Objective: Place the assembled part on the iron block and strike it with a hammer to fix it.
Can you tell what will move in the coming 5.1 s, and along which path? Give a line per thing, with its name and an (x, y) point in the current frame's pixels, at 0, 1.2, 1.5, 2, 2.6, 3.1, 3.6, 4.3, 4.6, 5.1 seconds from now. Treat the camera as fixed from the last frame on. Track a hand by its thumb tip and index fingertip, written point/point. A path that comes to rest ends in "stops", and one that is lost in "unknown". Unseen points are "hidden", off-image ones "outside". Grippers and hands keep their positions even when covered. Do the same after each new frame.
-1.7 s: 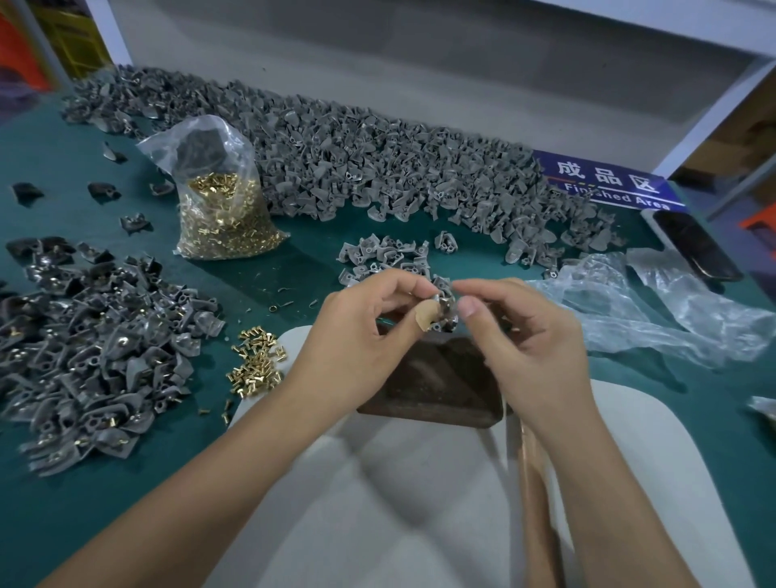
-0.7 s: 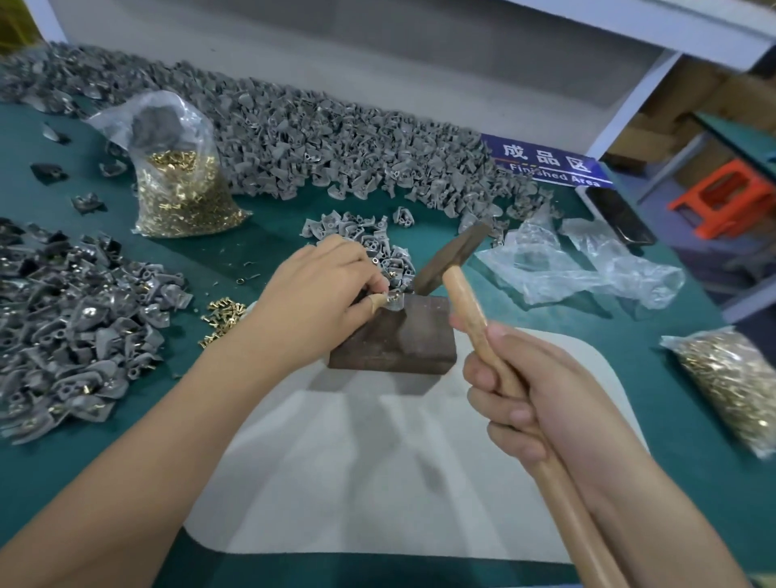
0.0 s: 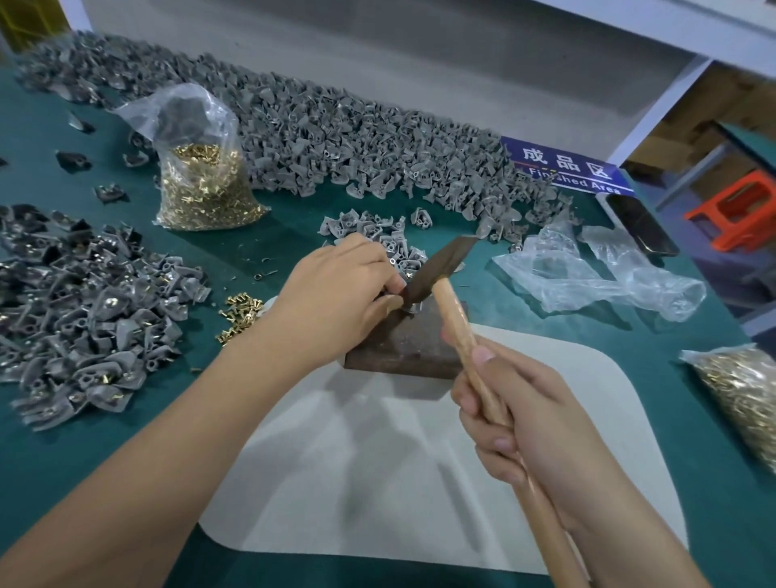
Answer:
wooden-handled hammer: (483, 386) (492, 285) (479, 293) (480, 287) (478, 289) (488, 278) (482, 273) (486, 276) (489, 270) (492, 271)
right hand: (473, 343)/(442, 357) (509, 311)/(503, 307) (482, 308)/(493, 330) (484, 307)/(485, 321) (481, 311)/(478, 313) (493, 306)/(487, 310) (490, 297)/(484, 295) (499, 298)/(487, 298) (501, 296)/(490, 295) (503, 303)/(493, 297)

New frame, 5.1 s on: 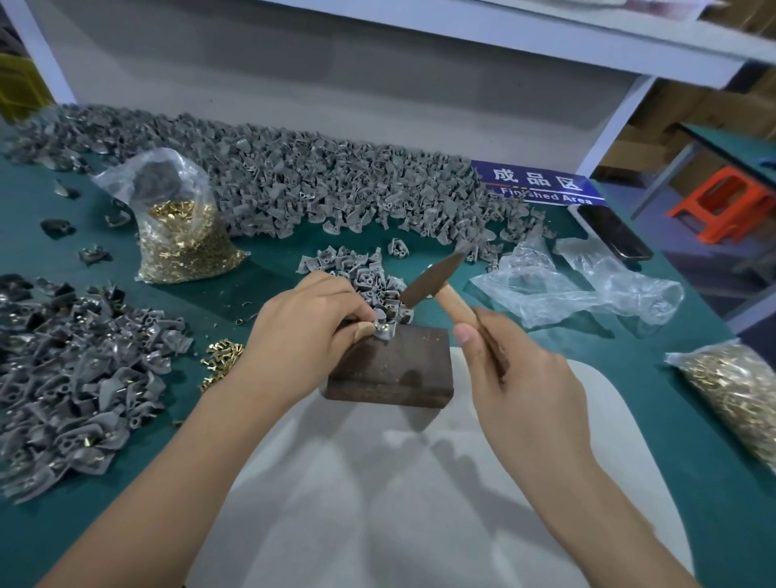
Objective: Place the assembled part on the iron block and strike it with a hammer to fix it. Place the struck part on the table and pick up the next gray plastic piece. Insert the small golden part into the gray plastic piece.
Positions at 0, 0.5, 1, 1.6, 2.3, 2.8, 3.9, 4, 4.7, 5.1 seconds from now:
wooden-handled hammer: (451, 302) (451, 308) (470, 332) (529, 419) stops
small gray plastic piece: hidden hidden hidden hidden hidden (306, 309) (384, 289) (384, 287) (383, 289) (383, 297)
tiny golden rivet: hidden hidden hidden hidden (189, 380) (371, 294) (392, 280) (391, 279) (387, 279) (386, 290)
left hand: (373, 326)/(373, 321) (373, 325)/(374, 319) (371, 321)/(372, 318) (83, 366)/(80, 372) (144, 329)/(140, 342) (303, 290)/(293, 299) (377, 275)/(390, 268) (370, 270)/(385, 269) (374, 285)/(382, 269) (371, 289)/(378, 278)
right hand: (469, 329)/(463, 322) (471, 331)/(469, 331) (487, 336)/(491, 353) (228, 362)/(237, 364) (188, 386)/(197, 380) (382, 298)/(370, 290) (397, 285)/(395, 276) (396, 283)/(396, 273) (396, 285)/(393, 281) (393, 295)/(389, 293)

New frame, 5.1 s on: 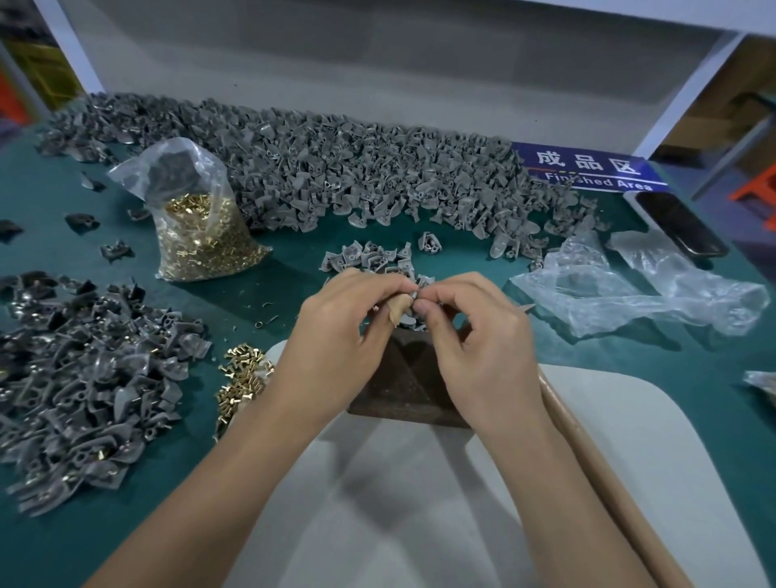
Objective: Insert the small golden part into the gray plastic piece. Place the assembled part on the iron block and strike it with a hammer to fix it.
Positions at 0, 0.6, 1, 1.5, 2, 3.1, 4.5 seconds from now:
wooden-handled hammer: (587, 456) (587, 456) (587, 456) (587, 456) (587, 456) (492, 333) (495, 346)
small gray plastic piece: (412, 304) (416, 296) (413, 292) (421, 297) (417, 296) (453, 335) (437, 358)
tiny golden rivet: (416, 297) (419, 287) (417, 289) hidden hidden (451, 333) (437, 357)
left hand: (399, 296)/(407, 283) (401, 294)/(410, 278) (401, 286)/(411, 271) (409, 293)/(416, 283) (404, 291)/(412, 280) (440, 329)/(448, 325) (422, 353)/(421, 345)
right hand: (423, 302)/(419, 300) (423, 297)/(421, 290) (428, 295)/(421, 286) (440, 293)/(433, 293) (434, 294)/(429, 295) (510, 329)/(499, 320) (517, 364)/(508, 371)

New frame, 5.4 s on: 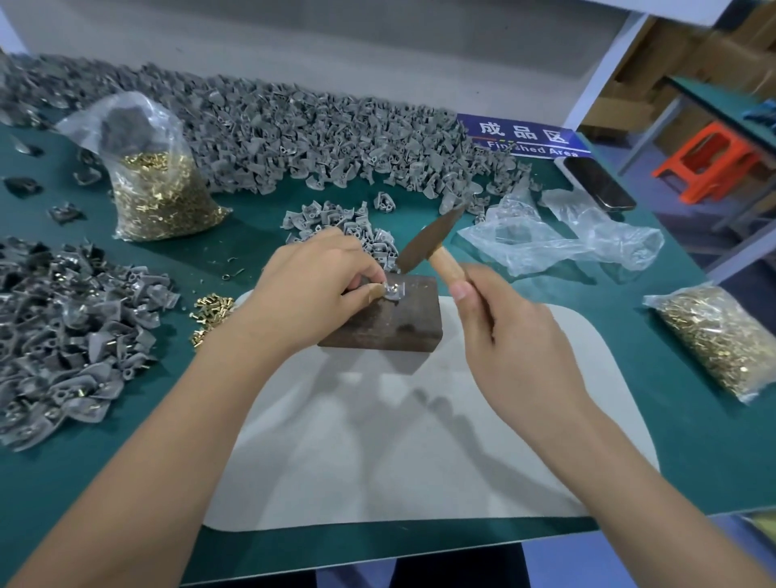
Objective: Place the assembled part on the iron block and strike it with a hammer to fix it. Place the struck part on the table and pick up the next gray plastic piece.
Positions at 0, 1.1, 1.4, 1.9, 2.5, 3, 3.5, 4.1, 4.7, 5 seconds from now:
wooden-handled hammer: (444, 263) (441, 268) (482, 259) (455, 294) (474, 337) stops
small gray plastic piece: (393, 291) (393, 290) (395, 286) (379, 281) hidden hidden hidden hidden hidden hidden
tiny golden rivet: hidden hidden hidden hidden hidden hidden (175, 364) (301, 255) (375, 241) (374, 246)
left hand: (383, 283)/(385, 279) (384, 281)/(386, 277) (388, 281)/(387, 278) (370, 284)/(365, 287) (85, 307)/(76, 309) (69, 294)/(66, 302) (86, 327)/(81, 332) (222, 296)/(221, 309) (328, 248)/(334, 224) (328, 260)/(331, 241)
right hand: (461, 282)/(455, 296) (460, 289)/(446, 291) (491, 282)/(486, 277) (452, 282)/(442, 272) (223, 307)/(216, 315) (193, 384)/(206, 383) (174, 357)/(183, 365) (309, 265)/(302, 265) (383, 250)/(378, 243) (380, 252)/(375, 245)

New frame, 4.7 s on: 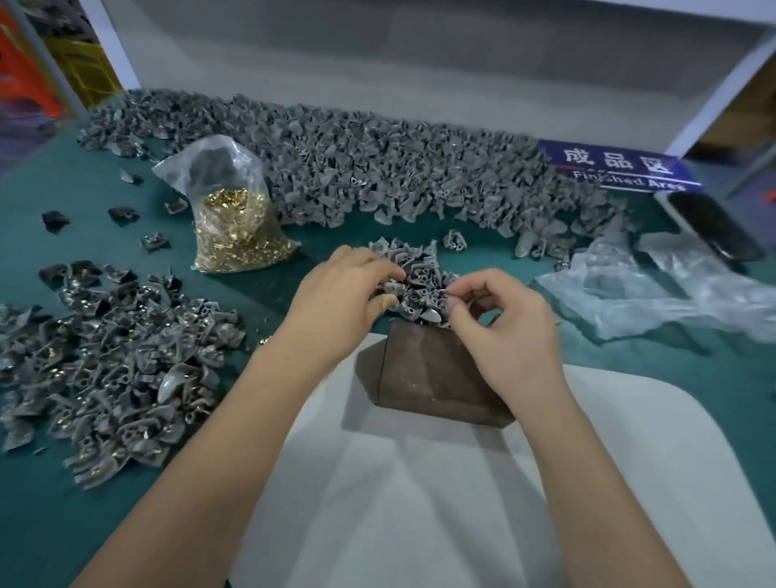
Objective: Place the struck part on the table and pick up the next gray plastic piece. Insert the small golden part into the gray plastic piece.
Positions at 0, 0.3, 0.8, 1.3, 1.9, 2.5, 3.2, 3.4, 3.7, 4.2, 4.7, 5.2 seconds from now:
wooden-handled hammer: (556, 420) (556, 420) (556, 420) (556, 420) (556, 420) (556, 420) (556, 420) (556, 420) (556, 420) (550, 399) (544, 378) (538, 357)
small gray plastic piece: hidden (392, 299) (423, 285) (439, 284) (439, 297) (439, 301) (443, 298) (442, 296) (439, 296) (443, 294) (444, 297) (467, 349)
tiny golden rivet: (446, 295) (445, 300) (447, 292) (451, 280) (442, 294) (443, 299) (445, 293) (444, 292) (442, 291) (450, 309) (459, 329) (467, 348)
left hand: (393, 294)/(401, 268) (392, 306)/(396, 286) (412, 280)/(420, 271) (420, 284)/(431, 265) (429, 297)/(438, 279) (429, 299)/(433, 285) (429, 297)/(441, 282) (428, 297)/(439, 283) (429, 294)/(437, 276) (434, 292)/(443, 275) (439, 299)/(443, 283) (462, 346)/(464, 342)
right hand: (454, 303)/(450, 297) (450, 306)/(446, 300) (452, 299)/(448, 287) (460, 283)/(455, 272) (452, 297)/(445, 291) (452, 300)/(446, 297) (452, 302)/(446, 293) (450, 300)/(443, 293) (447, 296)/(444, 286) (449, 297)/(447, 296) (455, 302)/(449, 296) (536, 363)/(552, 355)

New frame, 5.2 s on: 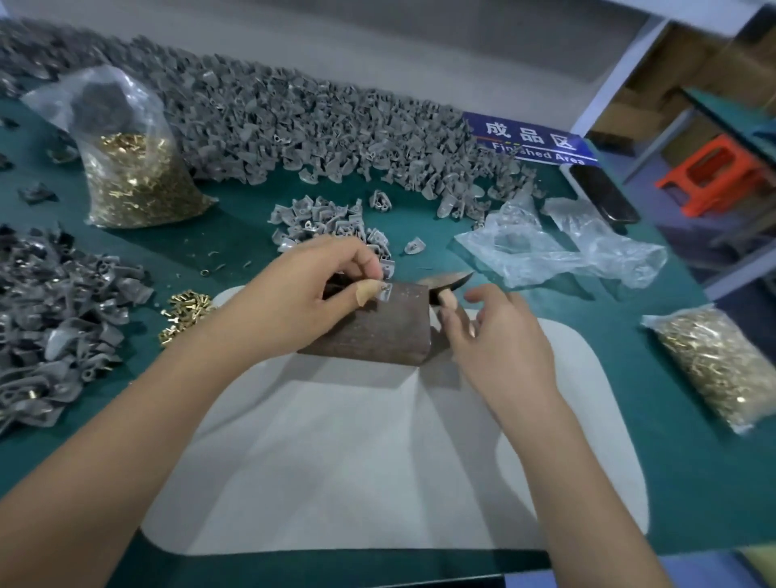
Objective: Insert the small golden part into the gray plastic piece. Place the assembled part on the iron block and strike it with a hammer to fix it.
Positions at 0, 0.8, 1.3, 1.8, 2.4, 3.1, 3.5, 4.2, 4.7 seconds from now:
wooden-handled hammer: (449, 298) (436, 263) (412, 268) (414, 265) (404, 268) (408, 261) (407, 261) (401, 251) (396, 256)
small gray plastic piece: (383, 291) (373, 290) (371, 290) (373, 290) (370, 292) (370, 290) stops
tiny golden rivet: (383, 290) hidden hidden (373, 289) (371, 289) (369, 289) stops
left hand: (378, 288)/(380, 284) (362, 286)/(361, 283) (360, 283)/(361, 282) (359, 281)/(361, 281) (358, 282)/(360, 279) stops
right hand: (450, 308)/(464, 301) (448, 284)/(438, 253) (425, 287)/(418, 258) (427, 286)/(424, 250) (422, 287)/(417, 249) (420, 283)/(415, 250) (420, 283)/(413, 245) (410, 275)/(403, 244) (412, 280)/(405, 249)

